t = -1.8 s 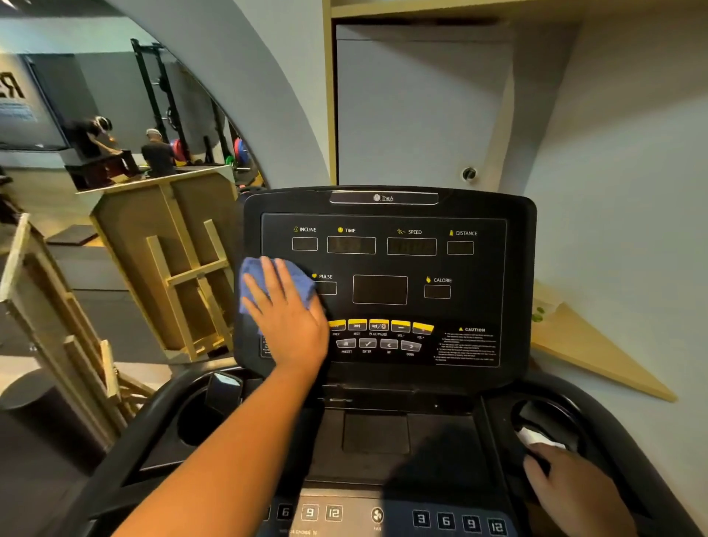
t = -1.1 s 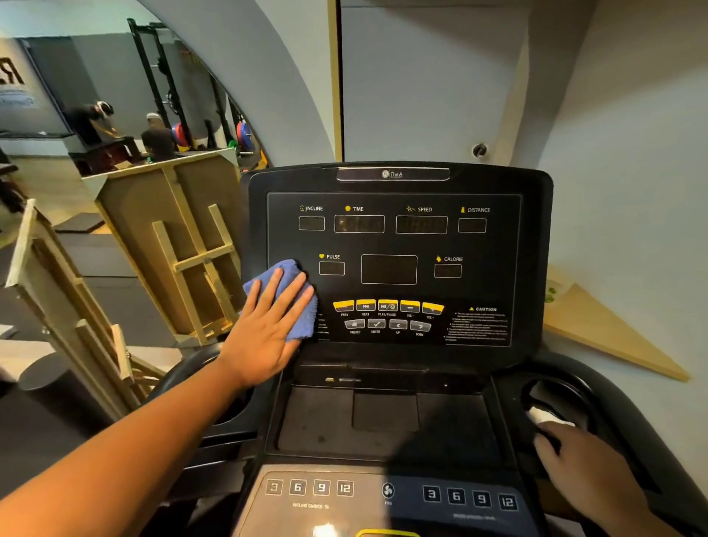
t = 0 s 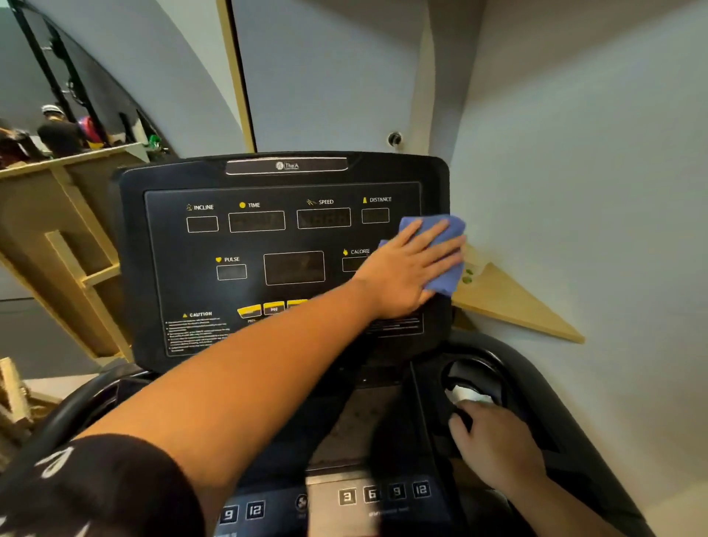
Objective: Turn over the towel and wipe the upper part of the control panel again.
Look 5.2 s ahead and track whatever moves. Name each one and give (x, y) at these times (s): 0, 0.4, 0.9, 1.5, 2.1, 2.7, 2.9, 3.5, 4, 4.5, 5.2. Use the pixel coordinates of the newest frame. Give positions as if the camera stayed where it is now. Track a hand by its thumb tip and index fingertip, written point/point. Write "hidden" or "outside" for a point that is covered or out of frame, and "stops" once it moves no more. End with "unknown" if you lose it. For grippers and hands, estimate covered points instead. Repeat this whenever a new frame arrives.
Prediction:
blue towel: (429, 252) (432, 315) (317, 343) (281, 350) (248, 355) (174, 347) (161, 275) (186, 302) (246, 313) (230, 185) (339, 186)
left hand: (436, 285)/(453, 249) (427, 350)/(448, 327) (310, 376)/(340, 343) (288, 384)/(315, 350) (258, 387)/(284, 358) (197, 378)/(208, 332) (196, 301)/(194, 257) (213, 336)/(225, 290) (262, 348)/(284, 306) (265, 204)/(258, 156) (372, 215)/(369, 168)

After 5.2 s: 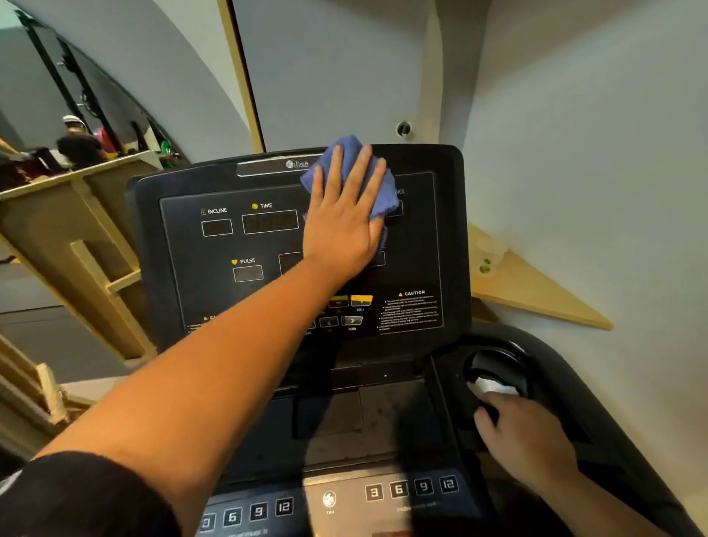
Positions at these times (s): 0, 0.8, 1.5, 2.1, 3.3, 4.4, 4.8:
blue towel: (351, 182) (450, 302) (453, 284) (349, 342) (288, 203) (200, 282) (333, 285)
left hand: (385, 209)/(380, 161) (447, 334)/(475, 309) (461, 319)/(476, 297) (351, 373)/(374, 338) (309, 237)/(315, 191) (235, 301)/(222, 260) (371, 288)/(336, 257)
right hand: (479, 403)/(476, 404) (479, 405)/(477, 395) (481, 402)/(480, 405) (480, 404)/(477, 406) (475, 400)/(470, 386) (475, 402)/(467, 384) (480, 405)/(479, 406)

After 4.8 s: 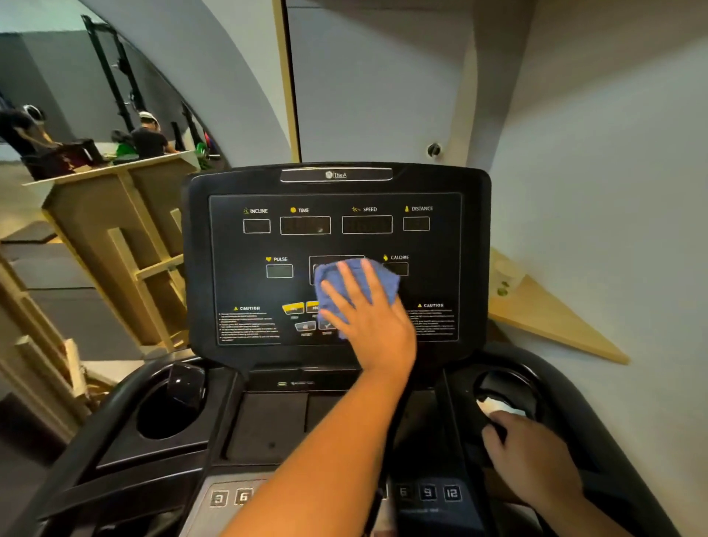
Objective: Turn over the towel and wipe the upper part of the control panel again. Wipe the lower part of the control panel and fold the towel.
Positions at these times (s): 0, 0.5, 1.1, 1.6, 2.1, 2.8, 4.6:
blue towel: (356, 290) (421, 344) (243, 364) (126, 480) (212, 483) (213, 514) (407, 531)
left hand: (392, 296)/(361, 263) (424, 373)/(442, 343) (220, 350)/(230, 327) (81, 463)/(135, 430) (200, 494)/(228, 455) (255, 534)/(230, 478) outside/(439, 517)
right hand: (488, 422)/(487, 423) (489, 422)/(489, 433) (490, 422)/(487, 424) (517, 466)/(518, 451) outside outside outside

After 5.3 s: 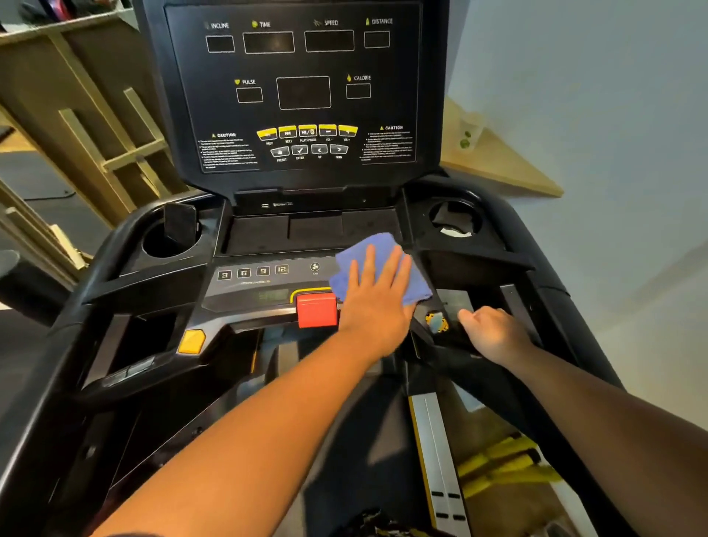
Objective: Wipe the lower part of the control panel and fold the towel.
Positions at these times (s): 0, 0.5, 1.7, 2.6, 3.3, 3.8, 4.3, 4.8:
blue towel: (379, 272) (382, 270) (239, 282) (405, 296) (282, 276) (334, 281) (271, 278) (408, 308)
left hand: (411, 299)/(403, 257) (408, 299)/(409, 261) (270, 294)/(255, 259) (413, 323)/(430, 287) (321, 273)/(291, 247) (343, 312)/(354, 276) (312, 285)/(283, 251) (434, 336)/(443, 307)

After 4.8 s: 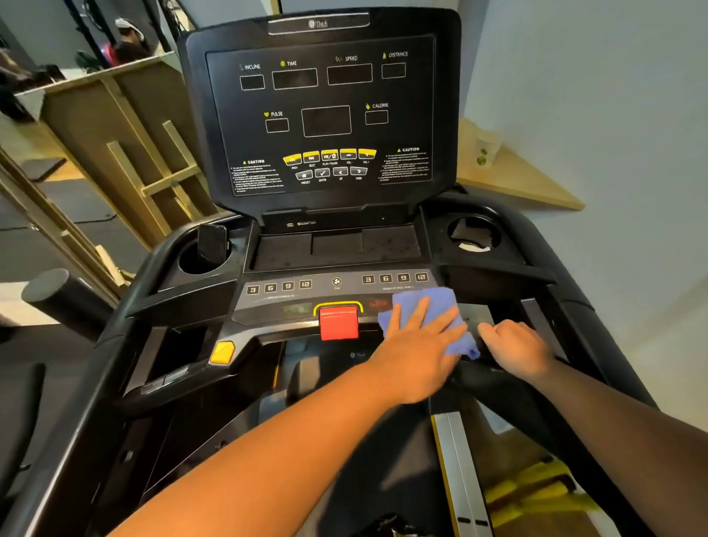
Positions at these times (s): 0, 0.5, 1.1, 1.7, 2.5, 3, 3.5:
blue towel: (427, 321) (454, 333) (481, 339) (473, 340) (511, 357) (512, 367) (512, 366)
left hand: (453, 349)/(462, 321) (443, 276)/(453, 293) (445, 321)/(461, 329) (451, 308)/(459, 262) (518, 332)/(531, 315) (520, 368)/(511, 326) (523, 360)/(511, 331)
right hand: (485, 335)/(493, 341) (490, 306)/(451, 323) (490, 310)/(473, 302) (542, 343)/(514, 336) (528, 404)/(519, 381) (518, 362)/(515, 337) (510, 352)/(514, 344)

